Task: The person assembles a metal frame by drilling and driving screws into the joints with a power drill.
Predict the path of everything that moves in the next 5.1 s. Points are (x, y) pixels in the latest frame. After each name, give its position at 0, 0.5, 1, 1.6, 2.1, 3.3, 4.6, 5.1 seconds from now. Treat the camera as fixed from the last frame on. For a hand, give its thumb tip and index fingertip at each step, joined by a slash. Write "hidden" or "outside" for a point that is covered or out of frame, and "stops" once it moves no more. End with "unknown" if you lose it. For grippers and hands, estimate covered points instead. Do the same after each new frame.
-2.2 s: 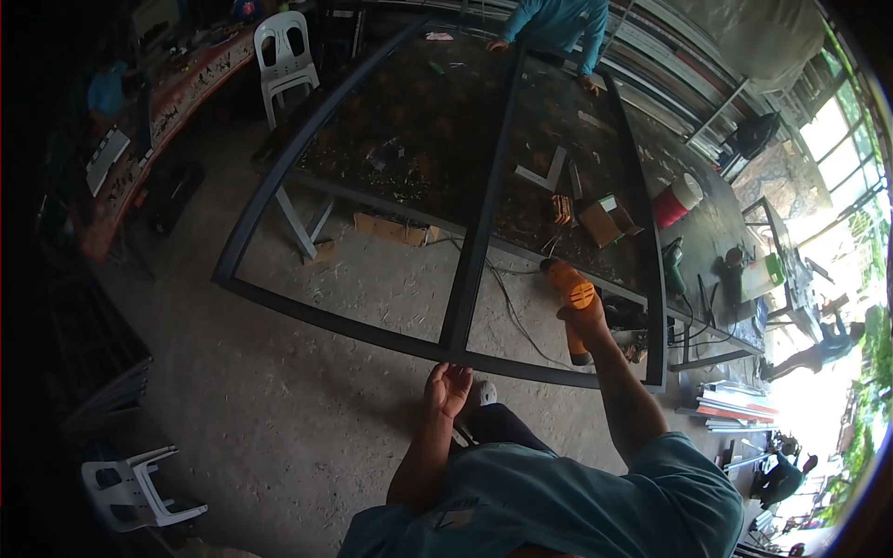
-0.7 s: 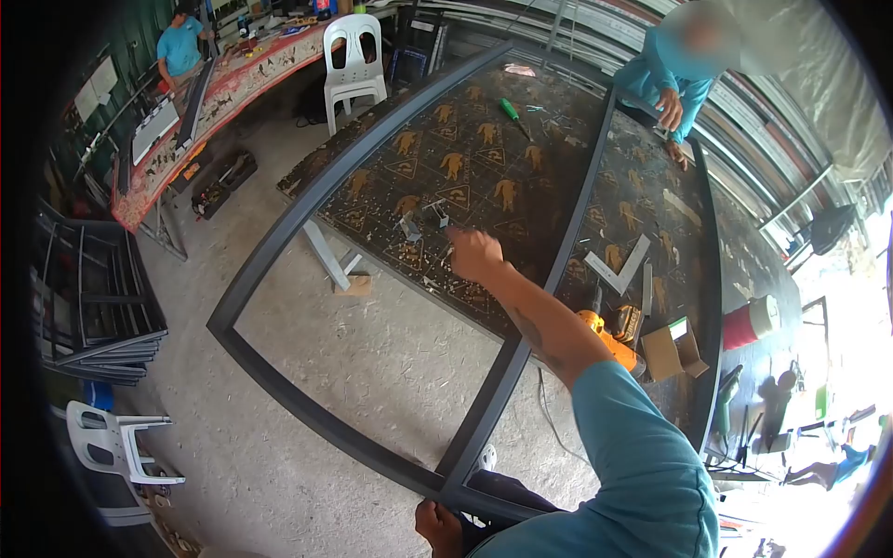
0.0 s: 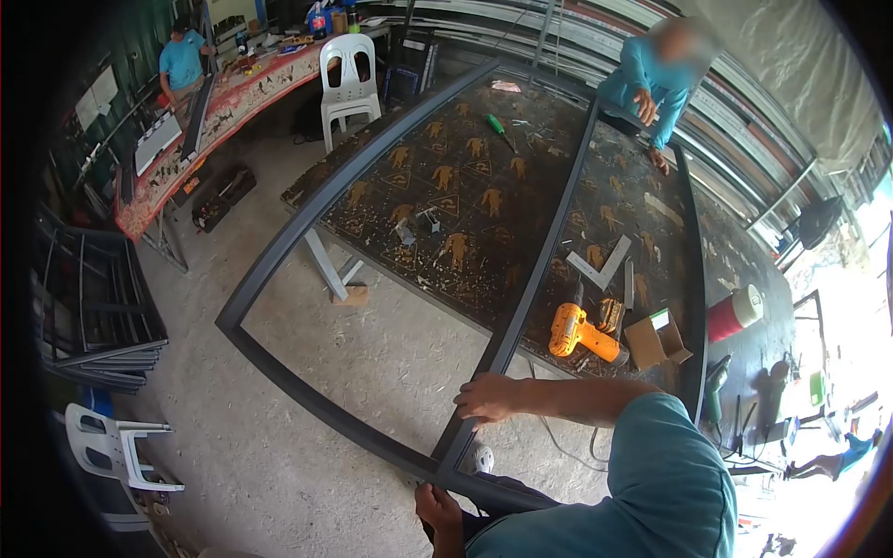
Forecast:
right hand: (476, 428)/(469, 413) (476, 428)/(468, 414) (472, 432)/(466, 417) (473, 415)/(502, 370) (485, 383)/(522, 351) (511, 348)/(545, 338) (458, 410)/(468, 408) (452, 410)/(466, 416)

